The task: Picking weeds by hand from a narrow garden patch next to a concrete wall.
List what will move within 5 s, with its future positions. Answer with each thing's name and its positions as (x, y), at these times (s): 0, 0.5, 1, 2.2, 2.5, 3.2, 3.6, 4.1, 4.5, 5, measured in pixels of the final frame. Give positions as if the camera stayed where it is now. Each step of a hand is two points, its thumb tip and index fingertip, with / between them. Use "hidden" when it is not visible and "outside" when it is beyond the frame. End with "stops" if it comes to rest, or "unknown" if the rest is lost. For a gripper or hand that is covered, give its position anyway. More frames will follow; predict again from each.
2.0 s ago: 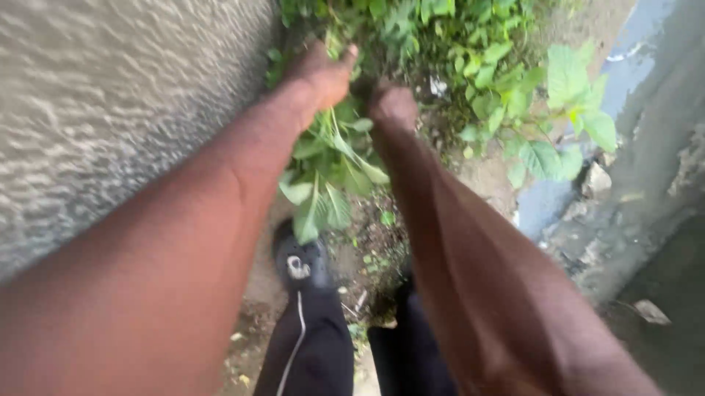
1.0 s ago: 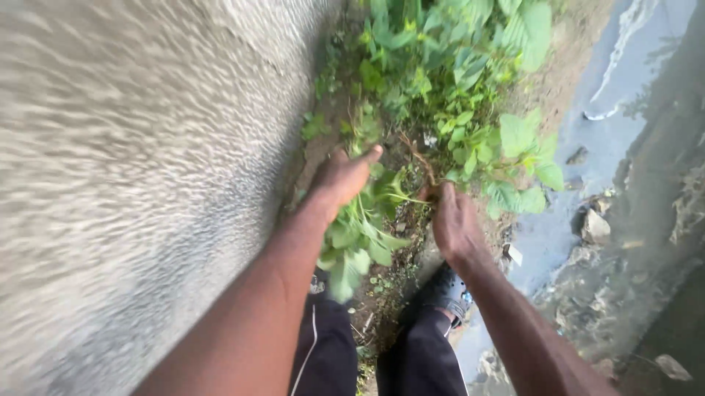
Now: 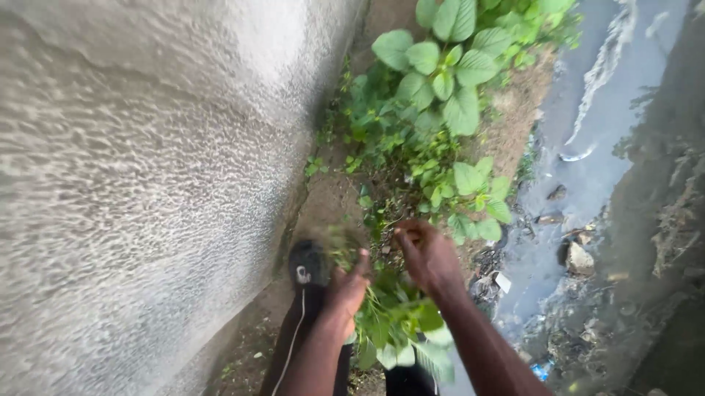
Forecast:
bunch of leafy weeds: (386, 303) (366, 288) (355, 276) (335, 266) (345, 272) (345, 262) (351, 251) (379, 235) (376, 232) (369, 244)
small green sprig: (315, 167) (315, 167) (315, 167) (308, 161) (331, 162) hidden hidden hidden hidden hidden
small pale broad-leaved weed: (476, 200) (476, 200) (476, 200) (476, 200) (476, 200) (476, 200) (476, 200) (433, 243) (418, 220) (399, 263)
left hand: (358, 247)/(356, 263) (353, 242)/(350, 265) (339, 227)/(337, 250) (326, 226)/(333, 252) (336, 227)/(330, 256) (337, 209)/(338, 239) (351, 202)/(340, 229) (396, 192)/(382, 211) (401, 190)/(386, 207) (390, 193)/(379, 204)
right hand: (398, 231)/(399, 230) (349, 175)/(345, 150) (357, 218)/(354, 215) (317, 160)/(314, 154) (338, 164)/(340, 161) (369, 237)/(366, 222) (438, 207)/(413, 162) (415, 212)/(422, 217) (417, 180)/(424, 188) (409, 197)/(394, 213)

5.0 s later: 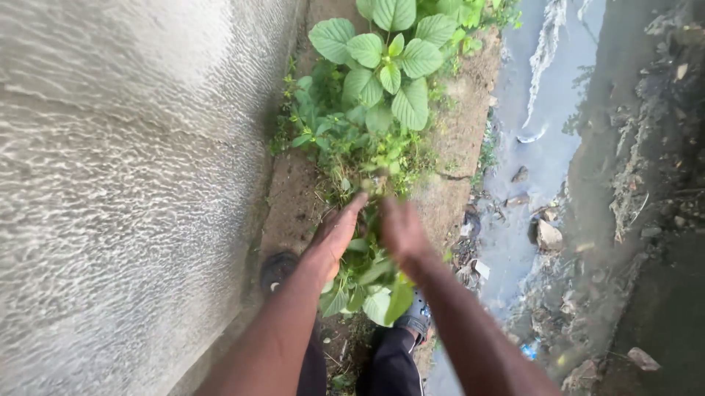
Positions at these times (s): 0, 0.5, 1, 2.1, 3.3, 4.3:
bunch of leafy weeds: (350, 253) (342, 264) (328, 238) (308, 212) (314, 206) (326, 185)
bushy narrow-leaved weed: (325, 119) (325, 119) (325, 119) hidden (341, 122) hidden
left hand: (367, 196)/(355, 209) (342, 213)/(320, 230) (330, 186)/(312, 214) (302, 166)/(294, 188) (312, 157)/(303, 178) (311, 128)/(307, 142)
right hand: (386, 197)/(373, 216) (367, 227)/(366, 216) (374, 181)/(360, 162) (333, 167)/(341, 143) (392, 89)/(373, 100) (324, 126)/(339, 144)

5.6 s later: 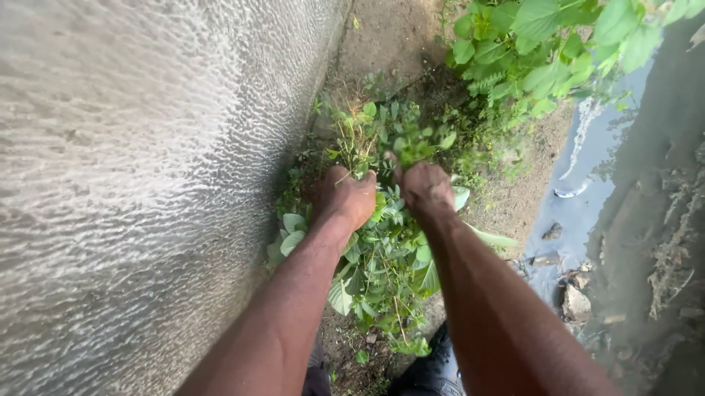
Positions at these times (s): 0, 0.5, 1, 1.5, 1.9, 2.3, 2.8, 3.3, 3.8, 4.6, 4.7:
bunch of leafy weeds: (369, 233) (369, 245) (375, 248) (475, 237) (379, 232) (379, 207) (417, 206) outside hidden hidden hidden
tall weed with large veined leaves: (441, 220) (425, 238) (465, 309) (568, 273) hidden hidden hidden hidden hidden hidden hidden
left hand: (371, 174)/(345, 178) (372, 184)/(344, 193) (392, 178)/(348, 180) (454, 149)/(425, 172) (406, 162)/(374, 164) (402, 151)/(379, 153) (458, 97)/(408, 124) unknown
right hand: (402, 167)/(408, 181) (415, 165)/(414, 199) (462, 208)/(442, 244) (402, 193)/(421, 182) (463, 206)/(472, 195) (592, 168)/(624, 158) (570, 182)/(575, 147) unknown

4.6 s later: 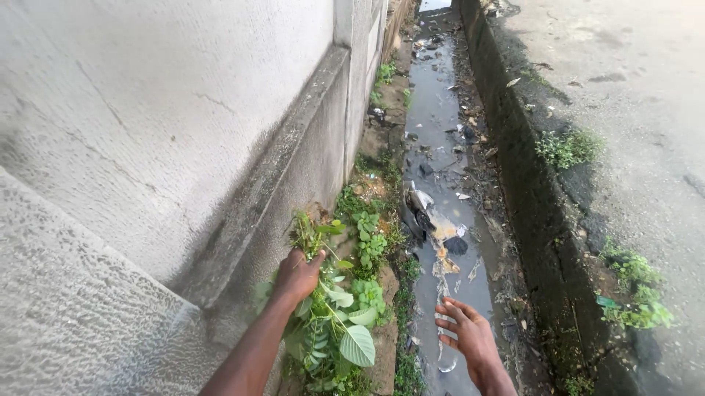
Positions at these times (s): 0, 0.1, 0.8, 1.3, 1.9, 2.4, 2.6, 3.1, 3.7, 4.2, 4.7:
bunch of leafy weeds: (325, 303) (328, 303) (319, 345) outside (350, 394) (347, 386) (348, 387) outside (350, 394) stops
bright green round-leaved weed: (369, 299) (369, 299) (369, 299) (369, 299) (369, 299) (369, 299) (369, 299) (398, 336) (400, 388) stops
left hand: (322, 252)/(304, 262) (330, 253)/(312, 262) (319, 296)/(301, 314) (329, 365)/(314, 387) (348, 353)/(338, 365) (347, 345)/(336, 352) (347, 349)/(335, 350) (344, 356)/(341, 361) (353, 355)/(345, 355) stops
right hand: (451, 305)/(444, 301) (440, 299)/(433, 295) (424, 329)/(419, 327) (399, 381)/(400, 382) (375, 372)/(377, 370) (368, 346)/(367, 346) (361, 351)/(349, 343) (384, 385)/(368, 350) (382, 368)/(389, 374) (385, 342)/(390, 360) (387, 342)/(398, 356)

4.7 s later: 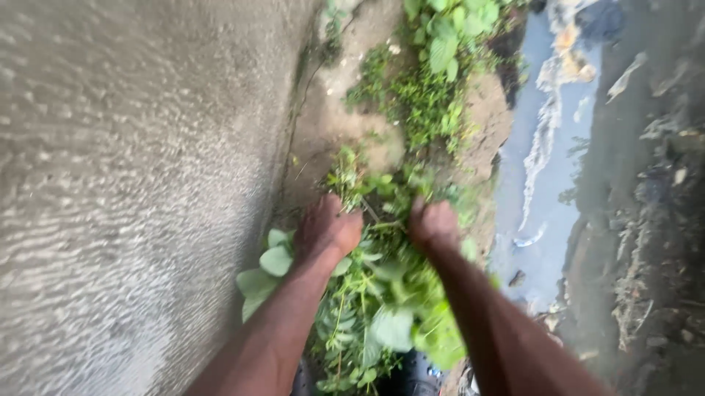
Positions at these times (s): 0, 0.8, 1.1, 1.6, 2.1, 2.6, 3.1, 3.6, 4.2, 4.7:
bunch of leafy weeds: (344, 275) (342, 256) (352, 275) (328, 311) (311, 315) (319, 313) (324, 320) (325, 314) (332, 305) (325, 309)
bright green round-leaved weed: (435, 280) (427, 324) (456, 354) hidden hidden hidden hidden hidden hidden hidden
left hand: (358, 211)/(338, 207) (376, 172)/(342, 182) (404, 225)/(378, 237) (334, 256)/(308, 253) (323, 268)/(305, 250) (331, 273)/(321, 282) (321, 270)/(312, 278) (317, 297)/(310, 316) (328, 275)/(326, 282) (317, 281)/(314, 284)
right hand: (420, 191)/(431, 215) (408, 240)/(392, 236) (381, 267)/(392, 258) (445, 283)/(436, 273) (403, 264)/(392, 240) (341, 268)/(339, 264) (367, 278)/(356, 278) (390, 242)/(408, 261) (373, 247)/(375, 264) (461, 246)/(460, 260)

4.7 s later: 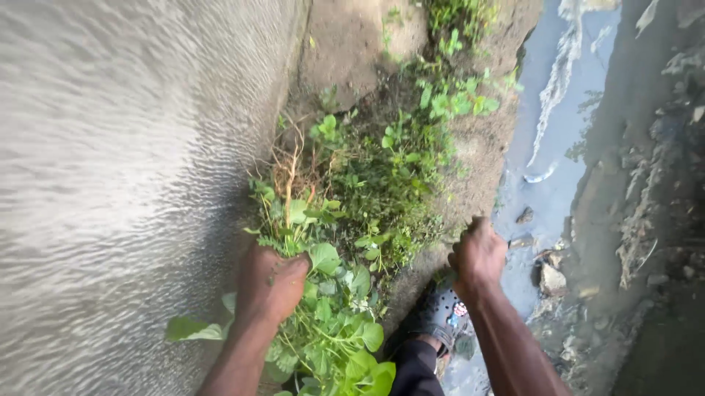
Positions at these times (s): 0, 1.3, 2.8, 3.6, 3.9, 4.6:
bunch of leafy weeds: (308, 291) (328, 271) (326, 225) (347, 257) (353, 258) (338, 302)
weed clump with muddy roots: hidden (359, 122) (358, 170) (454, 129) (350, 156) hidden
left hand: (299, 259)/(296, 261) (311, 258)/(319, 253) (316, 190)/(312, 198) (323, 237)/(309, 240) (293, 208)/(313, 218) (318, 239)/(322, 240)
right hand: (475, 216)/(472, 235) (341, 133)/(352, 98) (368, 178)/(358, 167) (477, 111)/(459, 153) (326, 186)/(341, 155) (378, 301)/(342, 283)

